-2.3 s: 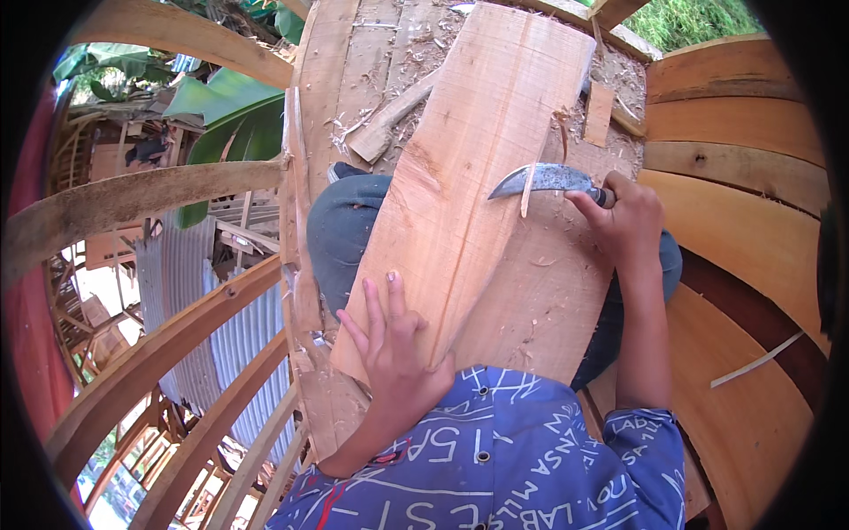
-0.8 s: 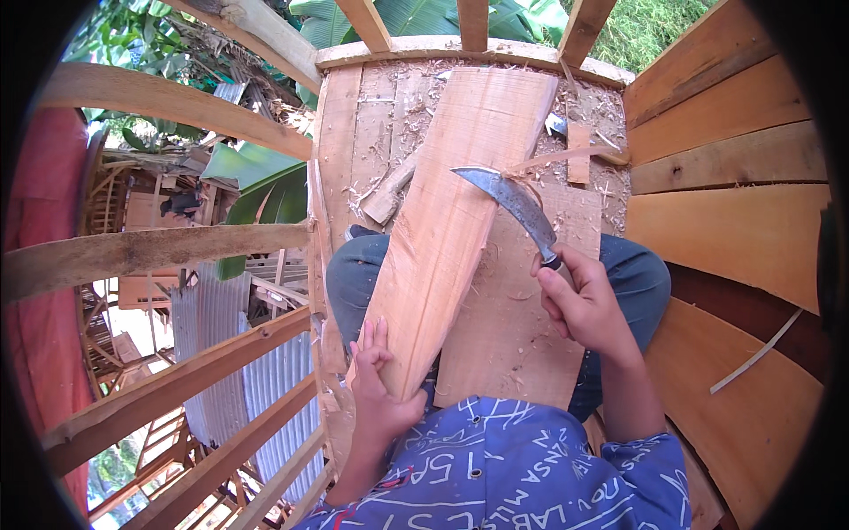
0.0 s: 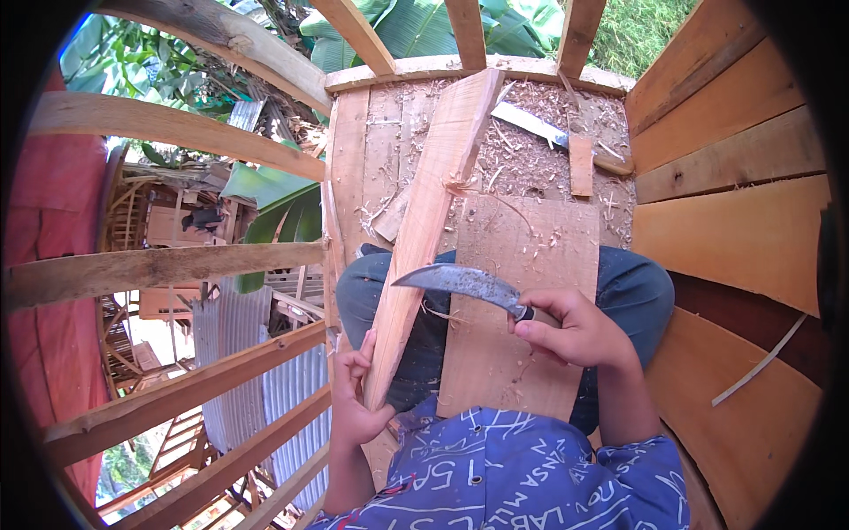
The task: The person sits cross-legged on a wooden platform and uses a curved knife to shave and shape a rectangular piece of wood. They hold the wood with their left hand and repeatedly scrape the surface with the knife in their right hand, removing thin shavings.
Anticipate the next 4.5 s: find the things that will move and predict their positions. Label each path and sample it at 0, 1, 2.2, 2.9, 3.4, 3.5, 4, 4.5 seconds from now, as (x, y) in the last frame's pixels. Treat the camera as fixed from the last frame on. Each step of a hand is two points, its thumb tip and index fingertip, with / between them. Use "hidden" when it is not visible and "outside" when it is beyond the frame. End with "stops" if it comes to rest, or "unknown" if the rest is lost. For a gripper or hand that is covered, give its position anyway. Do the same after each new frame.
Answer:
notched wooden plank: (427, 219) (425, 225) (406, 217) (393, 225) (392, 222) (407, 214) (403, 211) (396, 223)
curved knife with wooden handle: (480, 285) (469, 277) (414, 286) (409, 267) (425, 222) (466, 139) (423, 261) (454, 153)
left hand: (388, 403)/(365, 367) (383, 403)/(361, 362) (376, 406)/(373, 346) (374, 399)/(369, 335) (382, 398)/(372, 333) (384, 398)/(375, 336) (380, 400)/(374, 338) (397, 396)/(381, 332)
right hand: (516, 324)/(507, 325) (488, 317)/(492, 308) (408, 302)/(468, 268) (404, 280)/(464, 242) (425, 215)/(486, 193) (453, 157)/(516, 162) (419, 272)/(479, 255) (435, 181)/(501, 179)

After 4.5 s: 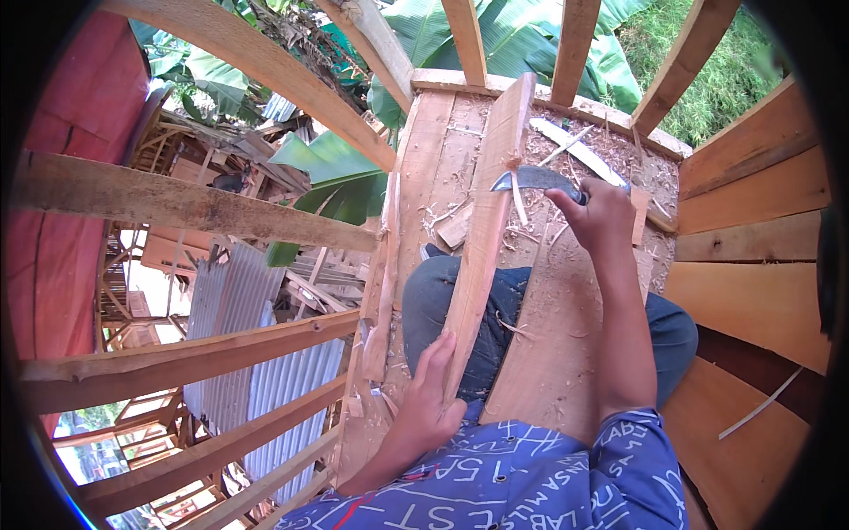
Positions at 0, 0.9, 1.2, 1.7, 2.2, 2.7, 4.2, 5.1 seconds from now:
notched wooden plank: (486, 232) (470, 224) (470, 226) (466, 226) (462, 226) (454, 230) (457, 233) (479, 232)
curved knife with wooden handle: (549, 180) (534, 218) (489, 288) (546, 209) (535, 212) (518, 237) (558, 215) (533, 311)
left hand: (449, 401)/(448, 334) (423, 405)/(429, 343) (426, 405)/(431, 344) (421, 407)/(426, 344) (422, 406)/(425, 343) (420, 406)/(422, 343) (420, 403)/(424, 340) (436, 401)/(442, 336)
right hand: (531, 201)/(580, 214) (553, 278)/(553, 258) (538, 319)/(531, 321) (571, 275)/(557, 290) (557, 274)/(557, 286) (557, 276)/(559, 295) (574, 269)/(571, 299) (532, 355)/(523, 356)

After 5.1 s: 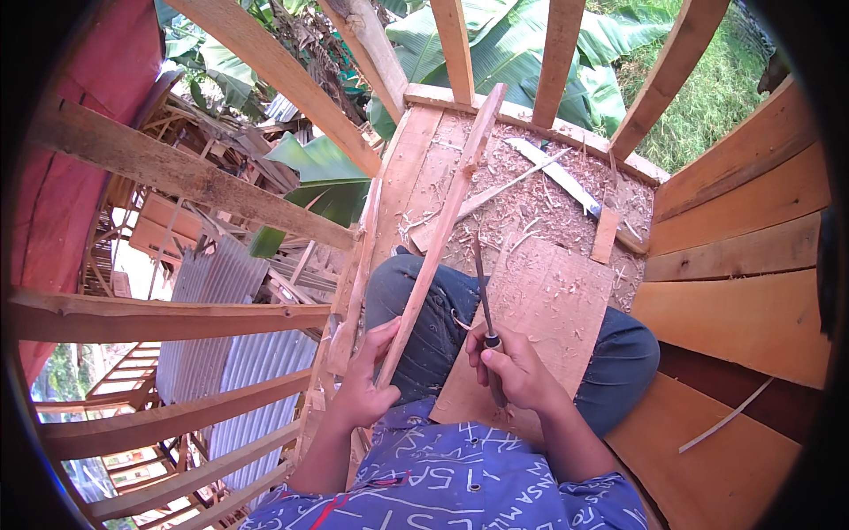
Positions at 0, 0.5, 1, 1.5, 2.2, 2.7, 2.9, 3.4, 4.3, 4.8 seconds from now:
notched wooden plank: (443, 232) (456, 239) (469, 244) (468, 248) (469, 246) (480, 250) stops
curved knife with wooden handle: (486, 307) (488, 308) (490, 298) (512, 275) (539, 237) (575, 215) (581, 229) (542, 273) (555, 243) (558, 279)
left hand: (389, 389)/(399, 325) (405, 392)/(411, 326) (420, 394)/(423, 328) (427, 397)/(428, 329) (433, 399)/(433, 332) (436, 401)/(439, 335) (434, 400)/(439, 339) (421, 400)/(429, 341) (411, 403)/(424, 344) (402, 403)/(417, 339)
right hand: (482, 349)/(474, 350) (488, 330)/(503, 338) (484, 311)/(531, 311) (500, 286)/(554, 284) (533, 240)/(579, 255) (563, 224)/(595, 247) (574, 246)/(593, 268) (536, 317)/(531, 311) (561, 297)/(557, 289) (551, 322)/(548, 318)

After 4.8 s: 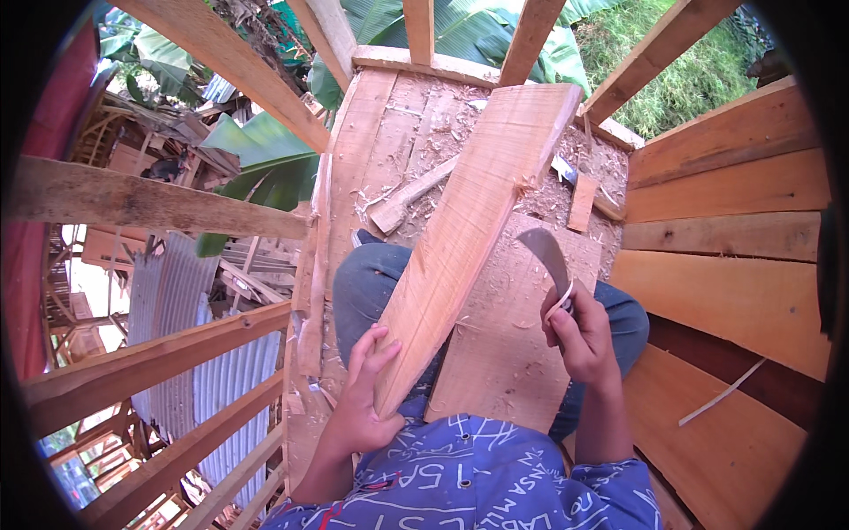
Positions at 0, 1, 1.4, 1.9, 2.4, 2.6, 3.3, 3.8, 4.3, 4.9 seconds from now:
curved knife with wooden handle: (554, 265) (516, 307) (523, 286) (530, 265) (534, 243) (534, 237) (545, 204) (549, 210) (525, 266) (561, 233)
left hand: (394, 414)/(400, 346) (425, 407)/(424, 345) stops
right hand: (550, 313)/(546, 308) (516, 322)/(557, 325) (520, 302)/(567, 304) (525, 279)/(573, 284) (530, 258)/(580, 269) (530, 251)/(581, 263) (538, 223)/(587, 243) (551, 230)/(584, 252) (554, 321)/(540, 302) (554, 302)/(562, 271)

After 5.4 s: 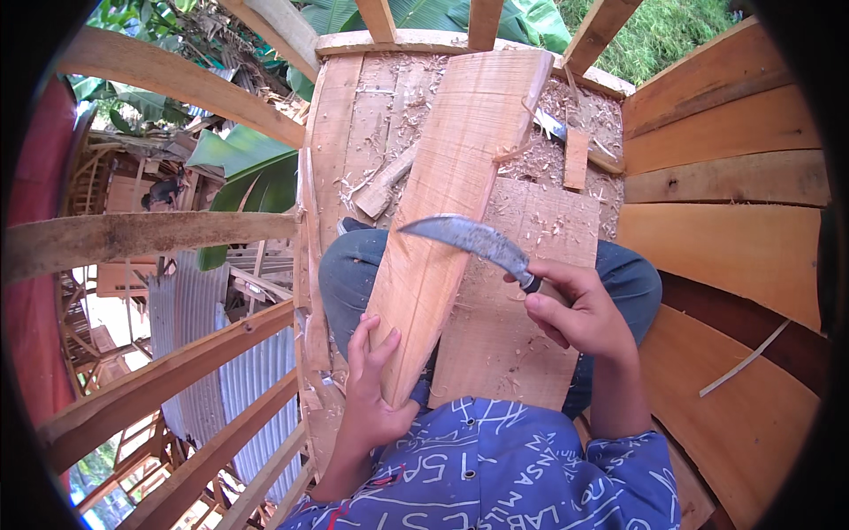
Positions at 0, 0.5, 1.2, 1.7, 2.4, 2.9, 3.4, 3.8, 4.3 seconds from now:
notched wooden plank: (448, 221) (452, 222) (464, 225) (465, 226) (460, 227) (454, 231) (455, 231) (464, 232) (456, 231)
curved knife with wooden handle: (487, 244) (661, 183) (509, 295) (514, 288) (526, 252) (533, 222) (553, 181) (555, 218) (499, 280)
right hand: (536, 286)/(523, 261) (618, 242)/(618, 222) (531, 317)/(550, 306) (519, 303)/(559, 304) (523, 265)/(578, 260) (531, 235)/(586, 238) (551, 197)/(599, 207) (586, 280)/(563, 271) (540, 326)/(529, 315)

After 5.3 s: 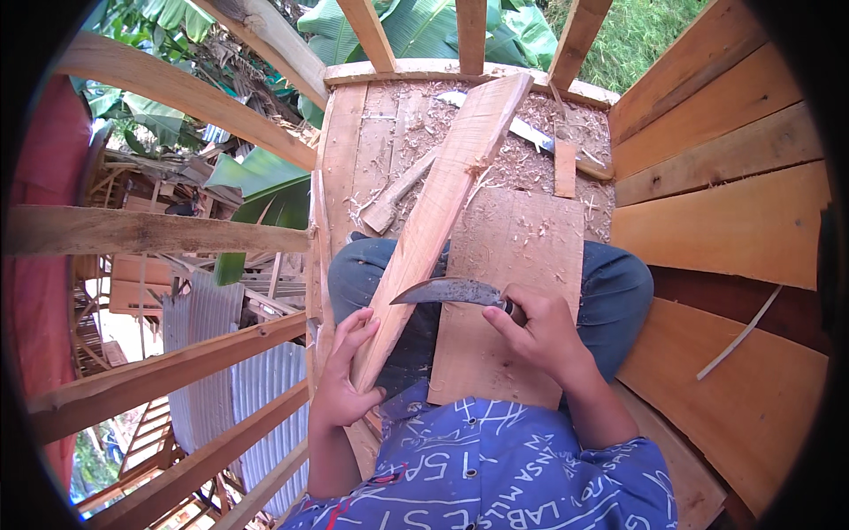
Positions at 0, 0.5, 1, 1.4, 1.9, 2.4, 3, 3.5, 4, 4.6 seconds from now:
notched wooden plank: (435, 223) (395, 214) (384, 234) (408, 255) (410, 254) (415, 257) (416, 254) (429, 255) (479, 273) (522, 345)
curved knife with wooden handle: (464, 291) (435, 280) (455, 275) (411, 270) (416, 261) (420, 249) (442, 189) (433, 268) (539, 278) (586, 278)
left hand: (381, 391)/(382, 325) (342, 368)/(338, 319) (345, 352)/(335, 326) (379, 371)/(369, 351) (390, 378)/(373, 366) (392, 381)/(374, 376) (393, 378)/(378, 370) (387, 388)/(376, 377) (403, 401)/(395, 385) (435, 428)/(423, 416)
right hand: (489, 311)/(507, 312) (448, 297)/(484, 299) (465, 295)/(496, 304) (425, 285)/(464, 293) (414, 271)/(469, 266) (417, 261)/(473, 252) (443, 206)/(490, 231) (446, 283)/(482, 290) (541, 308)/(552, 322) (591, 308)/(602, 325)

